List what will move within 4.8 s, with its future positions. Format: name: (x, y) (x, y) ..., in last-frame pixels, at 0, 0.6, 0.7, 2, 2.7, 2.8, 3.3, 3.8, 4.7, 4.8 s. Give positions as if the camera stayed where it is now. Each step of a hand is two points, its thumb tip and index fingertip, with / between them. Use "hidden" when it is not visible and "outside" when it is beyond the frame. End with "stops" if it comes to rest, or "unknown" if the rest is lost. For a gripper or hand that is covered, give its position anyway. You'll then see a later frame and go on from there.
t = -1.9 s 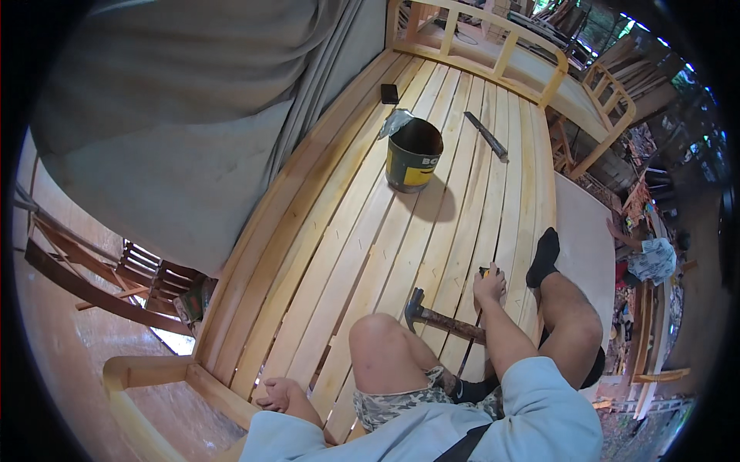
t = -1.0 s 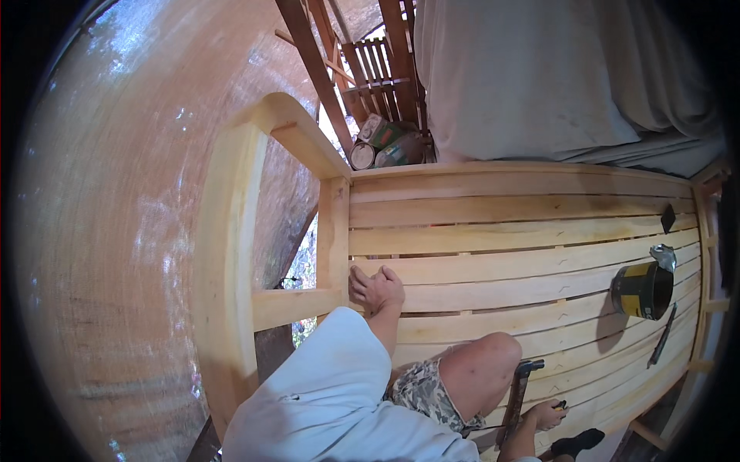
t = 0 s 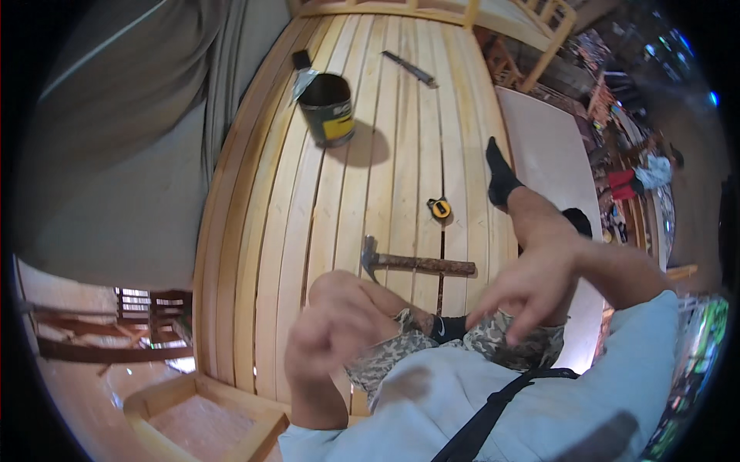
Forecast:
left hand: (360, 335)/(365, 330) outside outside outside (259, 352)/(263, 355) (288, 370)/(289, 379) (311, 382)/(304, 390) (303, 377)/(286, 391) (315, 376)/(316, 387) (315, 374)/(315, 385)
right hand: (511, 337)/(471, 313) (535, 386)/(507, 380) (534, 387)/(508, 383) (548, 387)/(523, 396) (394, 245)/(400, 232) (387, 243)/(395, 231) (409, 256)/(411, 242) (399, 255)/(402, 243) (410, 205)/(416, 191) (432, 194)/(443, 178)

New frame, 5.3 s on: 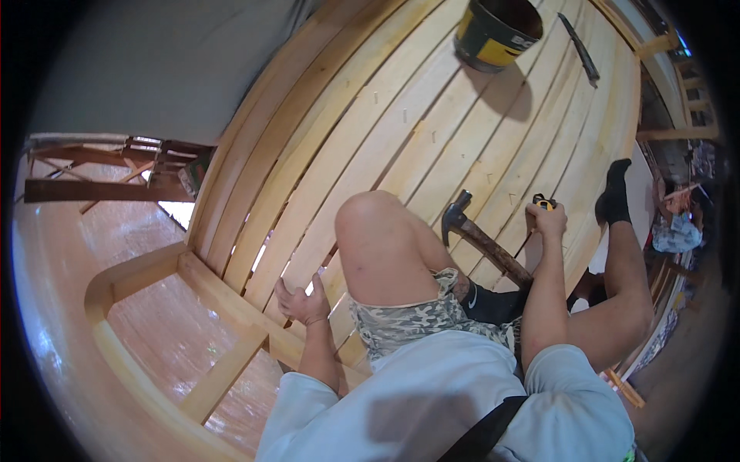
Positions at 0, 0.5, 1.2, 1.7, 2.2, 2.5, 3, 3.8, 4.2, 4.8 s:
yellow and black tape measure: (545, 206) (545, 174) (493, 199) (468, 217) (522, 220) (541, 218) (530, 183) (500, 153) (519, 164) (541, 162)
left hand: (317, 276)/(307, 289) (314, 274)/(310, 292) (296, 272)/(286, 278) (445, 208)/(438, 197) (280, 139)/(281, 138) (241, 212)/(232, 215) (240, 224)/(237, 234) (236, 217)/(231, 229) (234, 231)/(225, 234) (272, 249)/(270, 257)
right hand: (533, 208)/(555, 205) (535, 171)/(547, 167) (507, 167)/(482, 163) (451, 238)/(441, 172) (504, 214)/(505, 215) (528, 197)/(527, 205) (521, 165)/(520, 174) (490, 134)/(490, 144) (509, 146)/(507, 150) (542, 129)/(556, 126)

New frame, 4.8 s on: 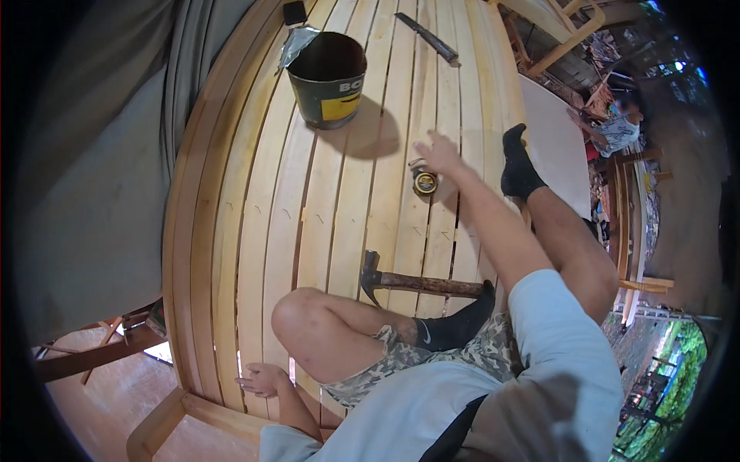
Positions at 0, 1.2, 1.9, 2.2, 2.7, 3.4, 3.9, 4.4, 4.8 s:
wooden-handled chisel: (429, 38) (429, 38) (426, 42) (414, 66) (423, 131) (207, 282) (148, 284) (155, 284) (154, 291)
left hand: (247, 367)/(251, 373) (258, 379)/(247, 388) (252, 385)/(241, 395) (248, 383)/(239, 394) (246, 360)/(241, 369) (206, 284)/(192, 267) (122, 275)/(121, 281) (139, 272)/(135, 275) (144, 278)/(140, 280)
right hand: (414, 146)/(428, 132) (451, 57)/(460, 55) (442, 69)/(458, 68) (419, 94)/(431, 94) (394, 184)/(388, 158) (288, 287)/(288, 268) (372, 209)/(377, 191) (368, 214)/(373, 195) (325, 242)/(321, 220)

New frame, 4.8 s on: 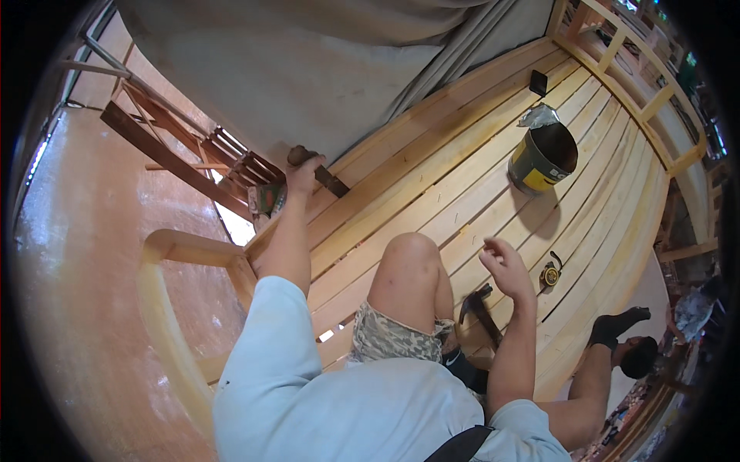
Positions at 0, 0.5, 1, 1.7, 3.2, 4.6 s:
wooden-handled chisel: (319, 172) (328, 169) (337, 166) (342, 206) (359, 212) (352, 213)
left hand: (324, 157)/(319, 155) (336, 157)/(332, 155) (341, 168)/(336, 165) (369, 213)/(354, 208) (370, 217)/(354, 200) (348, 212)/(342, 208)
right hand: (482, 255)/(486, 241) (270, 141)/(283, 88) (463, 215)/(471, 204) (485, 306)/(504, 289) (365, 204)/(373, 175) (338, 214)/(344, 191)

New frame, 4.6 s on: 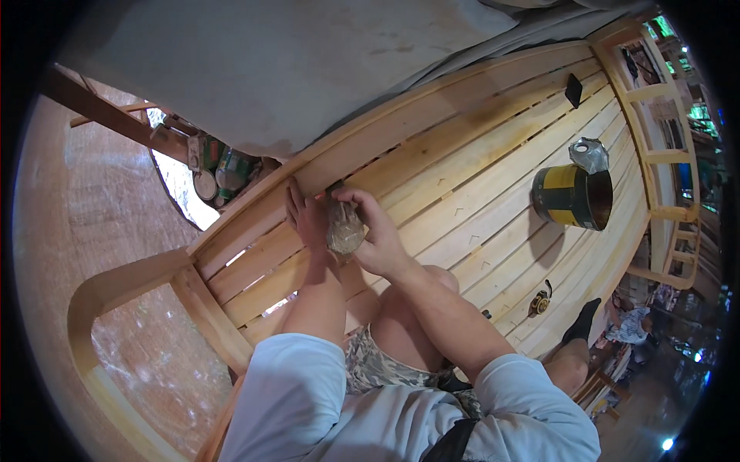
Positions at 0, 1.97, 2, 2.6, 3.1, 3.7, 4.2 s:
wooden-handled chisel: (342, 216) (350, 215) (350, 215) (341, 223) (333, 231) (345, 226) (334, 212)
wooden-handled claw hammer: hidden (503, 337) (505, 333) (469, 304) (461, 302) (490, 242) (455, 195)
left hand: (327, 199)/(318, 192) (341, 201)/(340, 185) (341, 201)/(339, 184) (334, 206)/(336, 187) (333, 211)/(334, 189) (331, 204)/(330, 193) (341, 195)/(339, 181)
right hand: (335, 237)/(343, 199) (494, 347)/(495, 343) (495, 342)/(497, 339) (458, 322)/(459, 322) (450, 320)/(452, 321) (473, 279)/(474, 270) (459, 232)/(454, 244)

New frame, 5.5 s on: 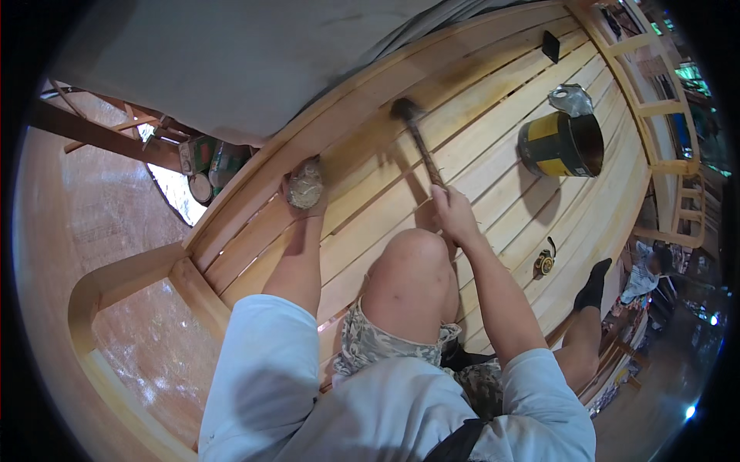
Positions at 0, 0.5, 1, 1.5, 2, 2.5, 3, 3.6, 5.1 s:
wooden-handled chisel: (306, 184) (294, 173) (273, 156) (323, 68) (348, 118) (357, 108) (338, 155) (345, 179) (372, 193)
wooden-handled claw hammer: (427, 159) (455, 161) (461, 301) (459, 305) (458, 299) (460, 302) (460, 303) (463, 306) (472, 312)
left hand: (316, 176)/(301, 161) (308, 167)/(298, 160) (307, 150)/(298, 145) (365, 80)/(366, 84) (376, 99)/(369, 108) (388, 105)/(377, 113) (364, 157)/(359, 152) (351, 170)/(344, 160) (362, 176)/(362, 164)
right hand: (431, 186)/(435, 196) (454, 198)/(457, 207) (456, 319)/(462, 323) (453, 325)/(452, 319) (457, 324)/(452, 316) (458, 327)/(455, 318) (456, 328)/(453, 318) (463, 331)/(453, 318) (468, 331)/(459, 323)

